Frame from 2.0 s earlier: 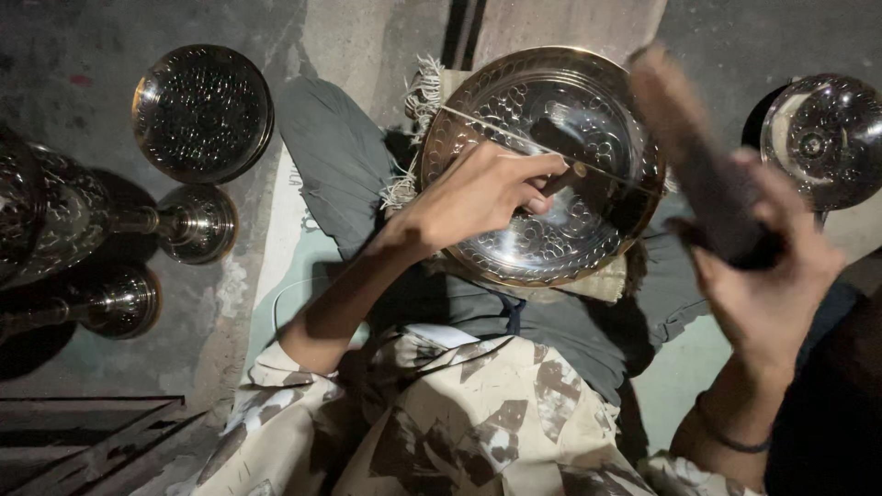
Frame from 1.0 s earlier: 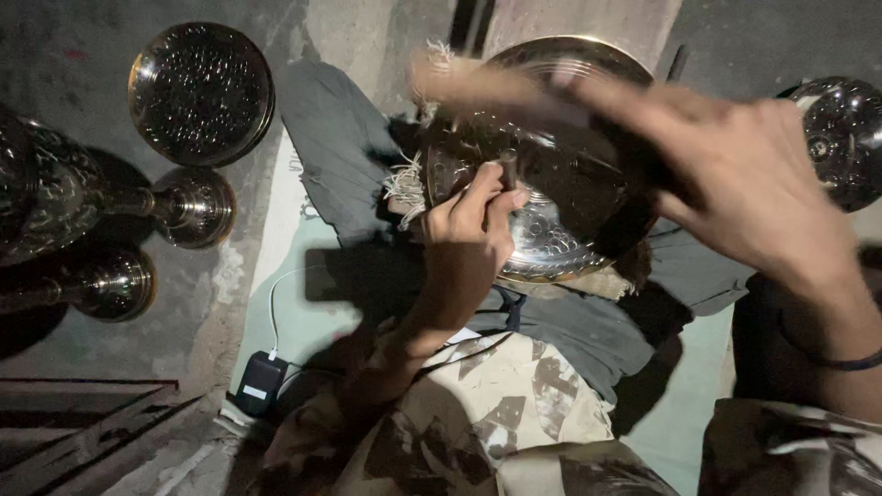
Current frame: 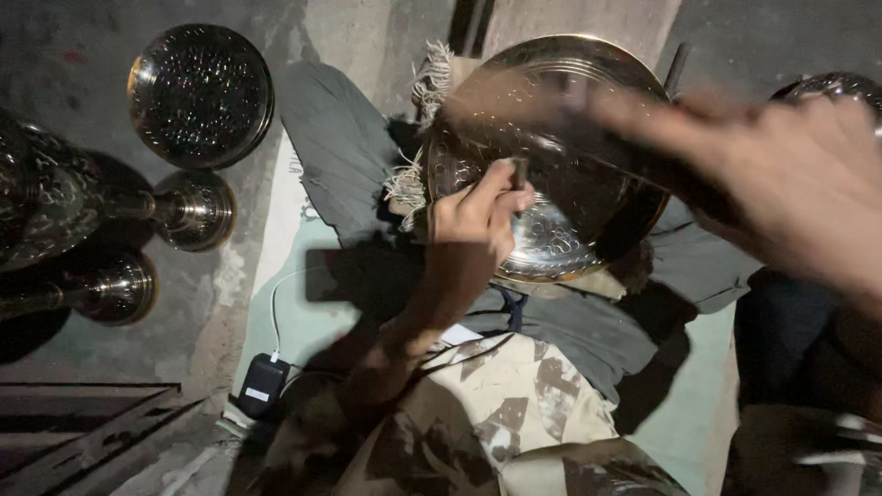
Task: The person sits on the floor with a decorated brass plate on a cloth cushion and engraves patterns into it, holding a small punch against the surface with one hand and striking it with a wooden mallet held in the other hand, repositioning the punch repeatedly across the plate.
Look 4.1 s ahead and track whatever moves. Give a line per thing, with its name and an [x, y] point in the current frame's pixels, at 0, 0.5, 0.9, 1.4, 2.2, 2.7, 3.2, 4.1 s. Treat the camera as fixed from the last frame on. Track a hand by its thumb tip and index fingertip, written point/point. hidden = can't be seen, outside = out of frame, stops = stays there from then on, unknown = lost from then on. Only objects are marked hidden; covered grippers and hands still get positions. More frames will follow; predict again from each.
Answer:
wooden mallet: [593, 131] [609, 173] [631, 217] [649, 259] [757, 129] [644, 98] [554, 134] [547, 142]
small metal punch: [520, 176] [547, 187] [579, 207] [582, 228] [554, 179] [517, 174] [491, 186] [489, 192]
left hand: [516, 190]/[516, 175] [530, 201]/[555, 174] [540, 202]/[587, 190] [550, 217]/[603, 215] [539, 196]/[534, 179] [512, 190]/[518, 181] [508, 194]/[498, 200] [505, 198]/[498, 201]
right hand: [730, 177]/[621, 112] [656, 239]/[646, 136] [630, 301]/[670, 210] [598, 323]/[670, 274] [672, 220]/[716, 145] [644, 180]/[629, 63] [683, 161]/[593, 105] [646, 213]/[592, 119]

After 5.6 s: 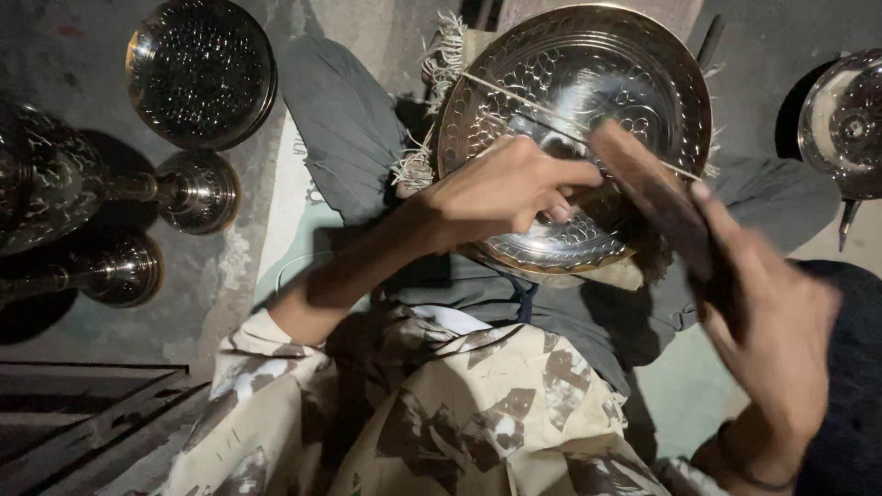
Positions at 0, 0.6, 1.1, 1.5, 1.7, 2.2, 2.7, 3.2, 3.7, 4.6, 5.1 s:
wooden mallet: [666, 209] [650, 270] [831, 182] [687, 96] [569, 145] [585, 141] [729, 243] [756, 276] [765, 249] [556, 145] [635, 107]
small metal punch: [582, 192] [593, 234] [533, 170] [527, 167] [523, 174] [500, 178] [597, 209] [598, 233] [564, 178] [517, 183] [553, 177]
left hand: [555, 198]/[598, 180] [572, 227]/[621, 217] [524, 184]/[526, 191] [523, 180]/[521, 180] [524, 183]/[523, 184] [517, 182]/[514, 185] [574, 208]/[625, 191] [564, 224]/[617, 228] [569, 176]/[593, 162] [524, 190]/[519, 186] [533, 198]/[550, 171]
right hand: [706, 298]/[710, 194] [645, 333]/[683, 276] [729, 249]/[806, 227] [705, 159]/[726, 70] [655, 201]/[627, 118] [669, 219]/[631, 95] [645, 287]/[691, 269] [652, 303]/[719, 277] [673, 301]/[779, 268] [671, 189]/[614, 113] [700, 206]/[682, 70]

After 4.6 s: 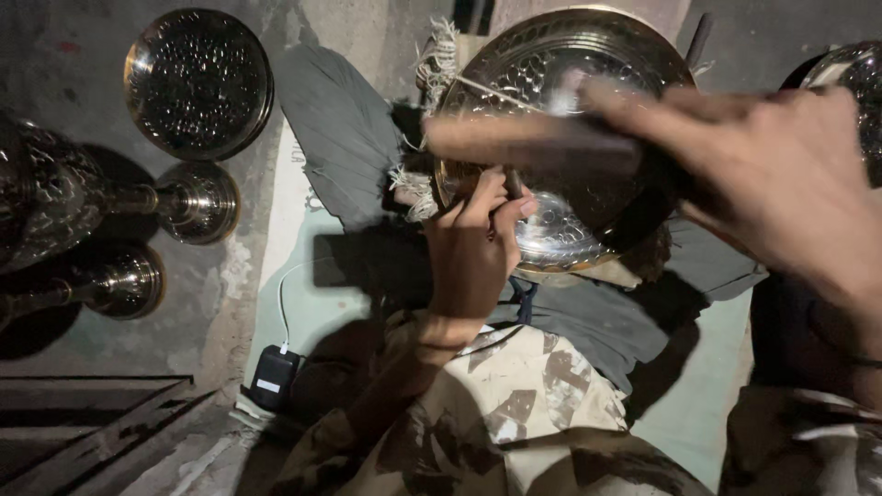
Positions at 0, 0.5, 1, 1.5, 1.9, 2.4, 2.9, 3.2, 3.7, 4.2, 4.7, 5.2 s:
wooden mallet: [551, 146] [627, 106] [658, 220] [731, 257] [670, 243] [670, 229] [687, 122] [628, 73] [555, 153] [618, 116] [682, 223] [703, 246]
small metal punch: [514, 185] [550, 177] [578, 197] [610, 222] [608, 226] [581, 190] [516, 186] [514, 185] [525, 189] [550, 177] [596, 217] [612, 222]
left hand: [522, 191]/[516, 187] [530, 198]/[547, 172] [555, 210]/[586, 187] [580, 227]/[619, 218] [574, 225]/[610, 225] [587, 190]/[607, 172] [530, 193]/[521, 190] [529, 195]/[518, 201] [530, 193]/[529, 199] [550, 196]/[544, 190] [572, 221]/[605, 199] [581, 222]/[605, 217]
right hand: [666, 186]/[607, 113] [696, 201]/[672, 69] [686, 292]/[696, 202] [665, 306]/[740, 271] [656, 307]/[701, 240] [669, 301]/[702, 221] [634, 206]/[711, 115] [697, 142]/[709, 41] [699, 160]/[593, 126] [684, 210]/[664, 79] [674, 290]/[720, 238] [667, 303]/[749, 257]

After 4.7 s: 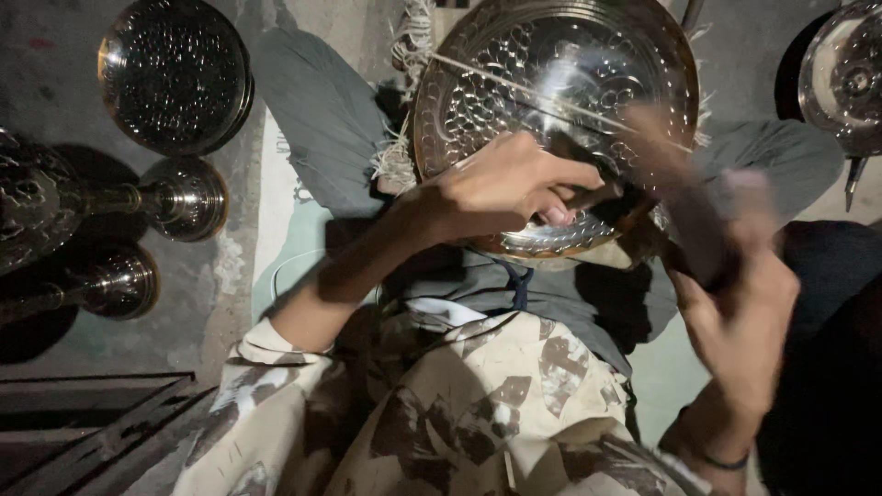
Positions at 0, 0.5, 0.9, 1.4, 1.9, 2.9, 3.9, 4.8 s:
wooden mallet: [682, 200] [705, 223] [732, 196] [643, 170] [661, 107] [589, 91] [748, 226] [758, 206]
small metal punch: [593, 197] [609, 201] [603, 201] [574, 173] [527, 162] [543, 160] [618, 212] [623, 200]
left hand: [568, 202]/[601, 177] [577, 203]/[601, 196] [561, 192]/[613, 177] [552, 190]/[571, 165] [539, 183]/[530, 164] [543, 179]/[542, 159] [582, 212]/[639, 201] [583, 200]/[634, 188]
right hand: [675, 269]/[722, 214] [668, 283]/[752, 232] [681, 248]/[744, 190] [675, 249]/[682, 159] [637, 190]/[690, 105] [689, 153]/[596, 43] [689, 262]/[764, 229] [686, 259]/[769, 203]

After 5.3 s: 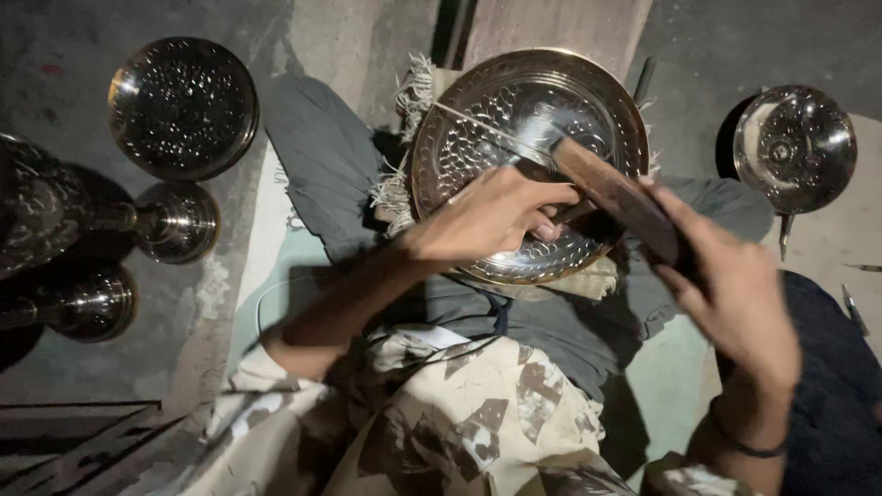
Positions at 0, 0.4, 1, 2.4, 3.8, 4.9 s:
wooden mallet: [620, 204] [594, 144] [592, 166] [728, 280] [698, 225] [602, 139]
small metal punch: [575, 212] [546, 196] [526, 193] [598, 246] [596, 225] [548, 192]
left hand: [527, 217]/[575, 193] [518, 217]/[546, 188] [523, 213]/[527, 197] [562, 243]/[610, 238] [571, 230]/[606, 220] [524, 211]/[547, 175]
right hand: [660, 264]/[668, 196] [644, 207]/[628, 111] [688, 211]/[629, 150] [665, 288]/[700, 272] [661, 250]/[699, 206] [636, 201]/[642, 115]

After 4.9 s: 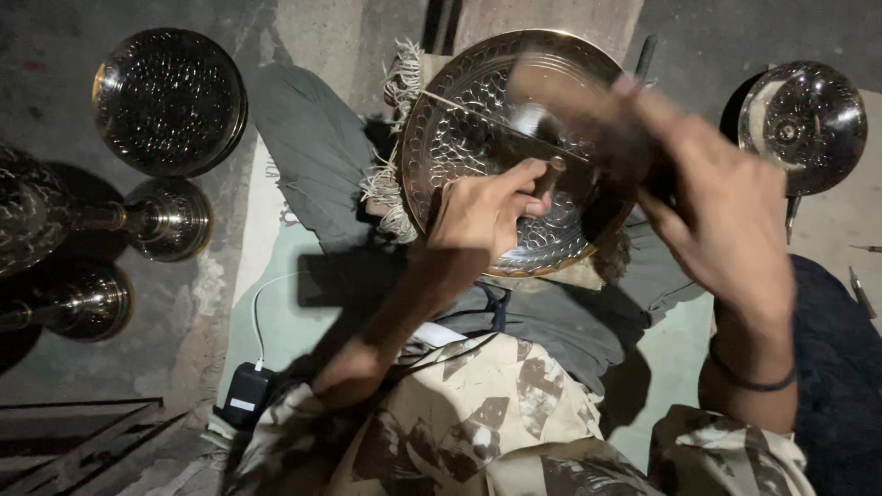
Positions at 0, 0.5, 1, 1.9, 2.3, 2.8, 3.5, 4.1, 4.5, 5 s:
wooden mallet: [599, 124] [519, 92] [554, 110] [767, 252] [745, 274] [734, 298] [706, 289] [654, 280] [763, 218] [598, 150]
small metal punch: [546, 180] [506, 182] [504, 180] [598, 206] [613, 240] [611, 245] [602, 237] [592, 233] [583, 197] [525, 180]
left hand: [521, 200]/[543, 163] [512, 201]/[510, 202] [520, 196]/[507, 179] [575, 220]/[610, 191] [566, 222]/[639, 214] [585, 237]/[632, 224] [577, 243]/[623, 232] [574, 230]/[622, 219] [543, 188]/[592, 184] [518, 194]/[529, 175]
right hand: [636, 188]/[642, 98] [629, 152]/[582, 54] [607, 154]/[605, 60] [667, 249]/[726, 235] [668, 277]/[733, 264] [660, 320]/[730, 292] [642, 303]/[726, 280] [635, 312]/[677, 251] [696, 250]/[759, 185] [674, 195]/[621, 99]

